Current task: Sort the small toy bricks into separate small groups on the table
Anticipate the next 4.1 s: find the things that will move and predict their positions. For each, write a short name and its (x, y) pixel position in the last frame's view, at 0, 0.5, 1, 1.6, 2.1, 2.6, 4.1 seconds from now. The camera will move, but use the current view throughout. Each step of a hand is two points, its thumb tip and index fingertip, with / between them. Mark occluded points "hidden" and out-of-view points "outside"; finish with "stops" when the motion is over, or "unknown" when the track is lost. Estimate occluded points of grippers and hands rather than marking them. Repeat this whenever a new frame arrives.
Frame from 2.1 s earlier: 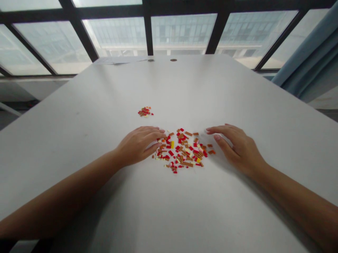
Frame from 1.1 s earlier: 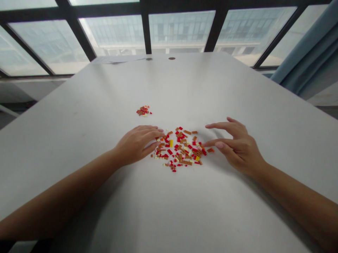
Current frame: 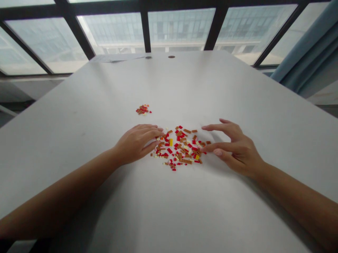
right hand: (211, 149)/(202, 150) (209, 155)/(202, 155) (210, 155)/(201, 153) (211, 147)/(199, 149) (209, 149)/(200, 151) (202, 165)/(194, 160) (196, 166)/(187, 158)

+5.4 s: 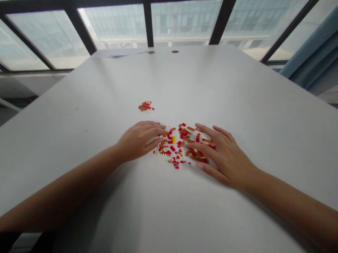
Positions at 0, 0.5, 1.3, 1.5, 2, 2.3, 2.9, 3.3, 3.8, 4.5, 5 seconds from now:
left hand: (161, 139)/(167, 134) (161, 139)/(166, 135) (162, 139)/(168, 135) (162, 139)/(167, 136) (158, 133)/(166, 128) (158, 133)/(165, 127) (158, 136)/(166, 129) stops
right hand: (196, 162)/(186, 144) (195, 161)/(185, 143) (196, 166)/(183, 144) (196, 166)/(184, 144) (196, 166)/(184, 145) (194, 174)/(181, 151) (191, 170)/(179, 153) (191, 174)/(179, 161) (188, 177)/(176, 161) (191, 169)/(183, 162) (193, 165)/(185, 159)

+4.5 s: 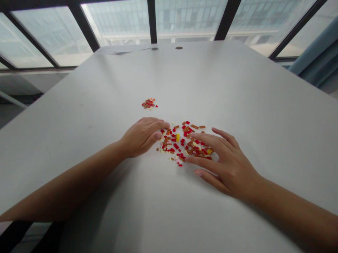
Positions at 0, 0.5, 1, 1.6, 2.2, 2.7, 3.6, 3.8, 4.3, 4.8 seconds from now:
small brown brick: hidden hidden hidden hidden hidden (183, 120) (177, 98) stops
left hand: (163, 134)/(170, 129) (163, 134)/(170, 129) (162, 135)/(169, 129) (165, 136)/(172, 125) (167, 143)/(174, 135) (161, 117)/(161, 106) (157, 127)/(159, 116) (156, 131)/(160, 120) (158, 132)/(159, 121) (160, 153)/(163, 123)
right hand: (196, 167)/(187, 159) (198, 162)/(190, 156) (215, 137)/(204, 128) (206, 145)/(194, 134) (194, 121)/(185, 123) (186, 119)/(182, 121) (182, 100)/(178, 97) (185, 113)/(180, 113) (198, 123)/(193, 127) (185, 121)/(182, 123)

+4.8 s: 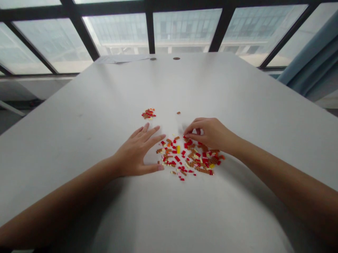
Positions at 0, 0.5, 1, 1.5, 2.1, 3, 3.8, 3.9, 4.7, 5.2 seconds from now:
small red brick: (185, 138) (185, 137) (184, 126) (179, 114) stops
small red brick: hidden hidden hidden hidden hidden (188, 147) (186, 144) (186, 144) (178, 113) (182, 112)
left hand: (163, 169)/(165, 137) (163, 171)/(165, 137) (163, 169)/(164, 138) (162, 167)/(164, 138) (163, 167)/(165, 138) (162, 166)/(164, 138) (157, 152)/(158, 145) (156, 150)/(156, 147) (159, 150)/(158, 150) (158, 150)/(158, 150)
right hand: (186, 135)/(184, 137) (188, 135)/(185, 137) (186, 124)/(185, 125) (184, 117)/(180, 117) (192, 144)/(190, 145) (192, 149)/(185, 149) (190, 146)/(185, 146) (189, 145)/(184, 145) (179, 116)/(176, 115) (182, 111)/(178, 110)

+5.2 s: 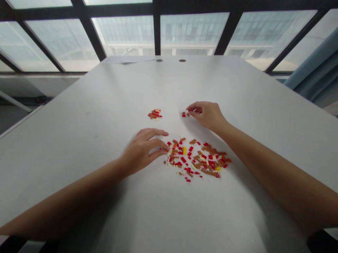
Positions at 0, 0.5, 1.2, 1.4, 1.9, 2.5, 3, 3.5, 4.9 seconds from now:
small brown brick: (168, 150) (166, 145) (177, 119) (181, 114) stops
small reddish-brown brick: hidden hidden hidden hidden hidden (207, 150) (192, 118) (187, 118) (187, 118)
left hand: (166, 150)/(166, 150) (167, 146)/(166, 145) (179, 119)/(181, 120) (184, 114)/(186, 113) (176, 135)/(176, 135) (172, 147)/(174, 143) (167, 144)/(169, 146) (168, 147)/(174, 146) (165, 146)/(166, 148)
right hand: (190, 113)/(185, 111) (192, 112)/(187, 109) (205, 113)/(198, 113) (205, 114)/(199, 114) (214, 134)/(209, 136) (211, 149)/(205, 151) (192, 121)/(188, 121) (193, 121)/(186, 120) (197, 136)/(190, 138)

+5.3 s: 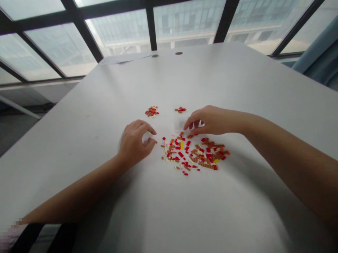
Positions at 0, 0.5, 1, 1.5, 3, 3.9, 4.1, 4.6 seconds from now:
tiny brown brick: hidden hidden hidden hidden (193, 148) (192, 113) (187, 109) (186, 110)
left hand: (150, 137)/(154, 136) (148, 135)/(155, 142) (151, 137)/(158, 145) (158, 147)/(172, 152) (159, 150)/(174, 153) stops
right hand: (191, 132)/(185, 132) (192, 134)/(186, 132) (192, 136)/(191, 137) (197, 143)/(194, 142) (200, 146)/(195, 148) (191, 114)/(189, 115) (192, 110)/(187, 109) (191, 113)/(184, 112)

